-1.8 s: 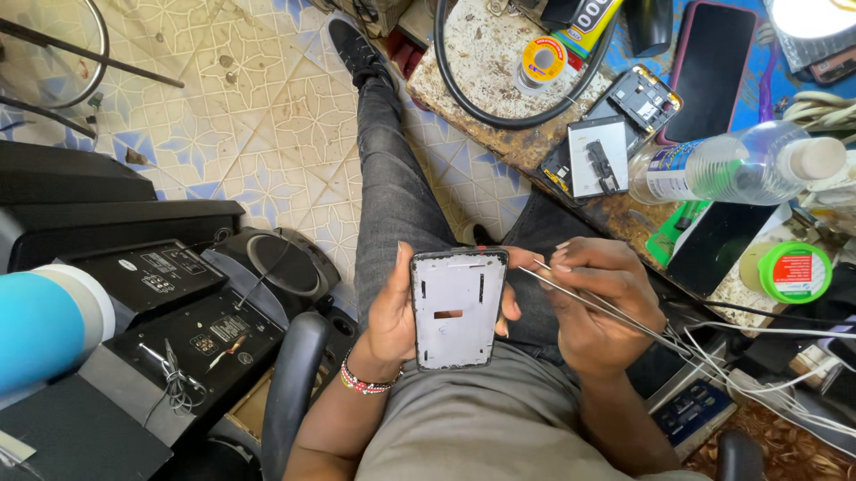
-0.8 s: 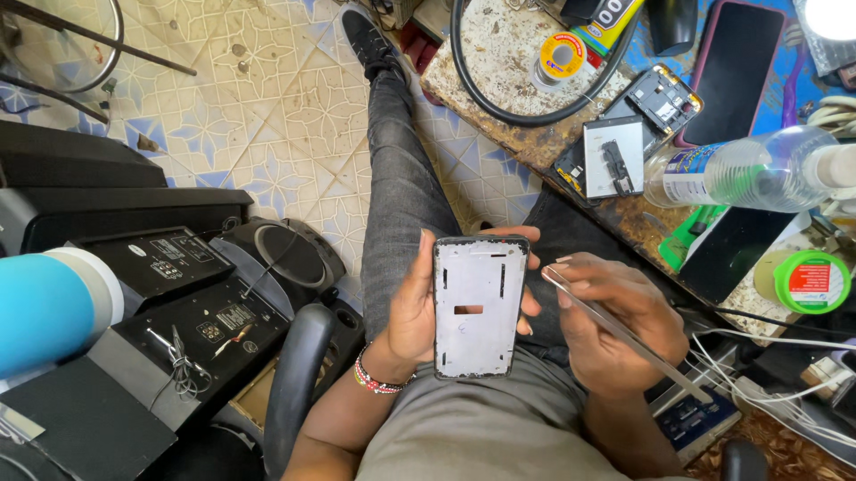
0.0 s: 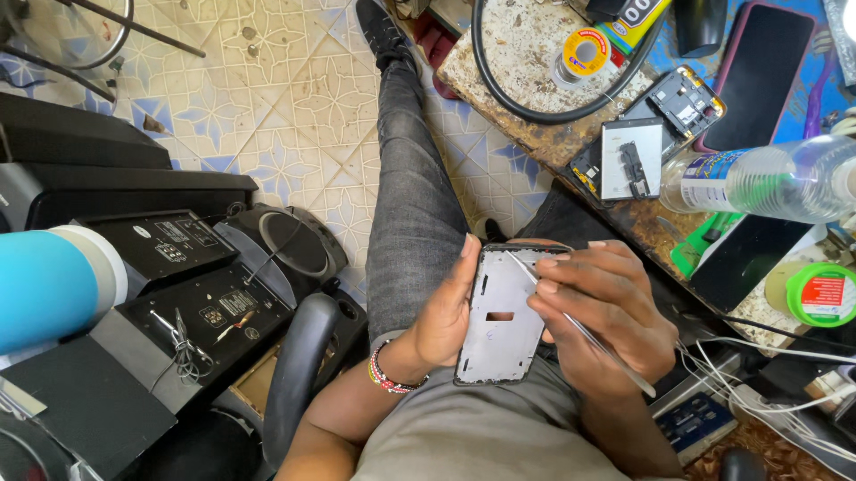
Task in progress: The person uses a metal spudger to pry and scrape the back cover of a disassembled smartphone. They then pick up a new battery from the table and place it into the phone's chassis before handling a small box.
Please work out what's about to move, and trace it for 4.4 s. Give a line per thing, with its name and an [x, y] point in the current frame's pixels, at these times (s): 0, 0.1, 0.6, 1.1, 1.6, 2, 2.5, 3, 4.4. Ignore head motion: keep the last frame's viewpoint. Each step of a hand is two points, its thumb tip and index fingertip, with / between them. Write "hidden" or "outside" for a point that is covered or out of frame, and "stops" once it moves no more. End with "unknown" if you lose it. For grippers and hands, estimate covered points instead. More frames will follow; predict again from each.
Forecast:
long metal tweezers: [583, 327] [591, 324] [599, 309] [590, 307] [600, 301] [596, 311] [582, 317] [596, 316] [601, 309]
left hand: [475, 238]/[549, 248] [477, 240]/[547, 257] [487, 245]/[559, 297] [502, 253]/[553, 294] [518, 239]/[556, 296] [499, 255]/[531, 298] [493, 246]/[507, 294] [498, 242]/[527, 286] [507, 252]/[538, 296]
right hand: [533, 301]/[543, 294] [545, 298]/[552, 293] [549, 285]/[554, 281] [515, 293]/[521, 281] [544, 277]/[547, 274] [522, 289]/[526, 283] [510, 308]/[510, 298] [518, 291]/[521, 290] [531, 276]/[537, 274]

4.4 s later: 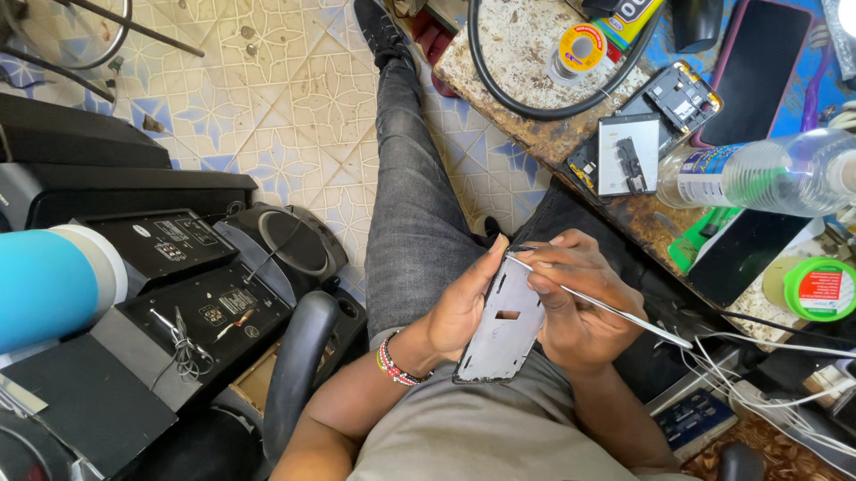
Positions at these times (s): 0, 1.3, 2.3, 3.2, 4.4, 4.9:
phone chassis with silver plate: [508, 314] [504, 298] [511, 296] [513, 311] [509, 302] [508, 302]
long metal tweezers: [601, 305] [568, 315] [604, 333] [584, 327] [557, 325] [562, 316]
left hand: [507, 248]/[538, 292] [494, 205]/[516, 265] [504, 212]/[539, 268] [495, 233]/[540, 277] [489, 223]/[503, 281] [487, 223]/[508, 271]
right hand: [531, 272]/[537, 270] [493, 294]/[499, 294] [532, 308]/[530, 291] [537, 296]/[534, 291] [511, 318]/[499, 317] [512, 302]/[506, 306]

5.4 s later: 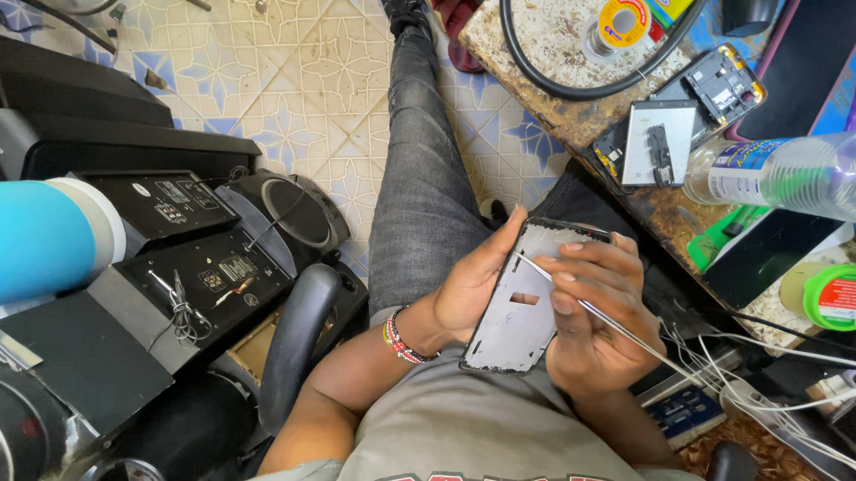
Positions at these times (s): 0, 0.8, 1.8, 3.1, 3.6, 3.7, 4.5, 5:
phone chassis with silver plate: [531, 297] [533, 296] [525, 290] [519, 242] [525, 244] [524, 242] [525, 239] [531, 246]
long metal tweezers: [603, 319] [604, 315] [594, 330] [561, 337] [563, 346] [568, 347] [580, 312] [595, 290]
left hand: [518, 216]/[543, 277] [519, 215]/[557, 265] [508, 206]/[549, 254] [491, 154]/[574, 217] [494, 152]/[581, 217] [495, 150]/[579, 204] [488, 157]/[570, 211] [507, 146]/[589, 197]
right hand: [565, 294]/[560, 288] [563, 286]/[558, 282] [535, 288]/[519, 291] [503, 316]/[490, 325] [506, 317]/[490, 320] [509, 318]/[494, 323] [516, 276]/[506, 286] [522, 259]/[519, 250]

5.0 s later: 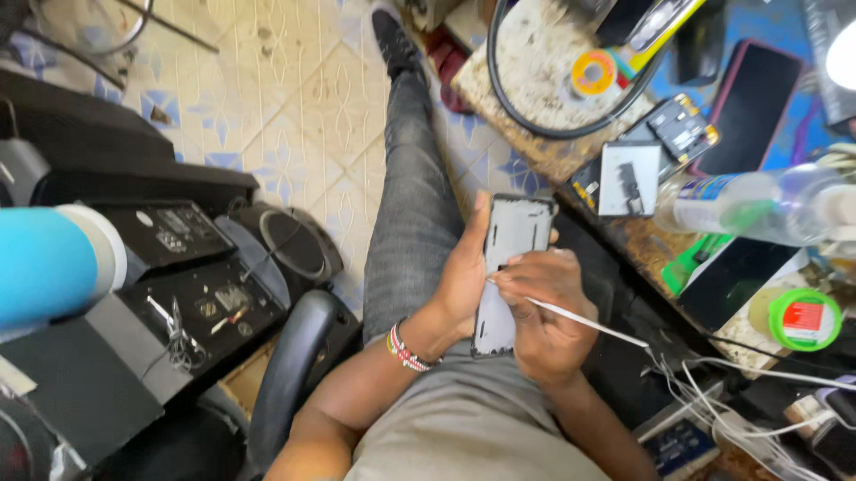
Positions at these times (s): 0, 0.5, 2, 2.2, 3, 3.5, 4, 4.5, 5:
phone chassis with silver plate: [511, 277] [483, 275] [495, 264] [503, 273] [514, 271] [514, 271] [513, 273] [508, 260] [504, 253]
long metal tweezers: [568, 314] [589, 309] [564, 331] [563, 321] [561, 310] [562, 309] [563, 313] [546, 338] [533, 350]
left hand: [487, 189]/[560, 232] [454, 201]/[534, 218] [472, 210]/[546, 228] [477, 219]/[548, 234] [493, 215]/[526, 260] [497, 218]/[529, 262] [490, 211]/[532, 252] [479, 208]/[558, 223] [475, 198]/[557, 218]
right hand: [503, 287]/[500, 280] [551, 283]/[538, 257] [520, 299]/[515, 290] [510, 287]/[510, 280] [504, 276]/[510, 265] [507, 277]/[513, 266] [502, 281]/[506, 275] [490, 308]/[484, 307] [478, 336]/[468, 340]

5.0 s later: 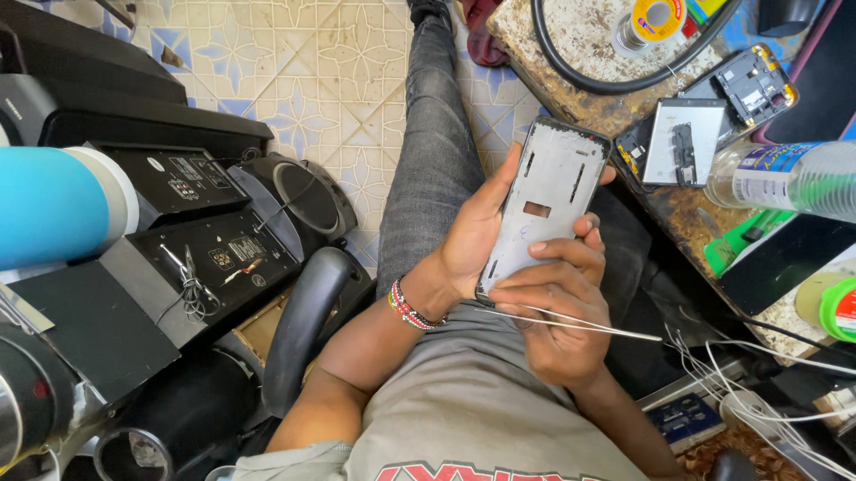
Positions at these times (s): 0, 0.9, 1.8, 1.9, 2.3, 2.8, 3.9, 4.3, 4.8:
long metal tweezers: [568, 322] [571, 316] [579, 319] [579, 320] [586, 324] [598, 313] [598, 327] [591, 321] [602, 310]
right hand: [508, 302]/[496, 305] [505, 299]/[494, 296] [517, 306]/[506, 304] [519, 305]/[504, 304] [512, 300]/[501, 303] [525, 278]/[518, 276] [534, 284]/[525, 278] [521, 278]/[513, 273] [527, 281]/[518, 276]

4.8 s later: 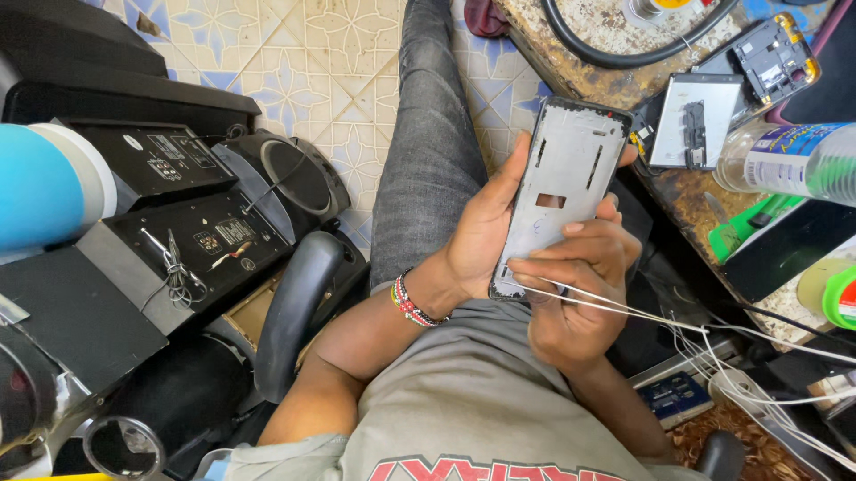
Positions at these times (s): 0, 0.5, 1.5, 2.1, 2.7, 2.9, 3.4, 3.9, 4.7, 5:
phone chassis with silver plate: [559, 200] [564, 205] [546, 215] [529, 191] [528, 177] [535, 178] stops
long metal tweezers: [607, 305] [608, 301] [712, 396] [666, 364] [636, 353] [622, 343] [640, 345] [618, 318] [622, 299] [612, 302]
left hand: [524, 136]/[629, 156] [529, 142]/[632, 159] [482, 138]/[644, 170] [465, 126]/[615, 156] [472, 128]/[584, 162] [465, 128]/[614, 169] [466, 127]/[611, 170] [473, 126]/[611, 170] [480, 124]/[609, 167] [481, 123]/[610, 169]
right hand: [528, 274]/[518, 267] [536, 257]/[535, 249] [681, 353]/[680, 360] [646, 351]/[636, 298] [572, 330]/[567, 306] [566, 323]/[549, 305] [566, 314]/[553, 302] [554, 301]/[546, 295] [557, 289]/[552, 287] [548, 291]/[542, 284]

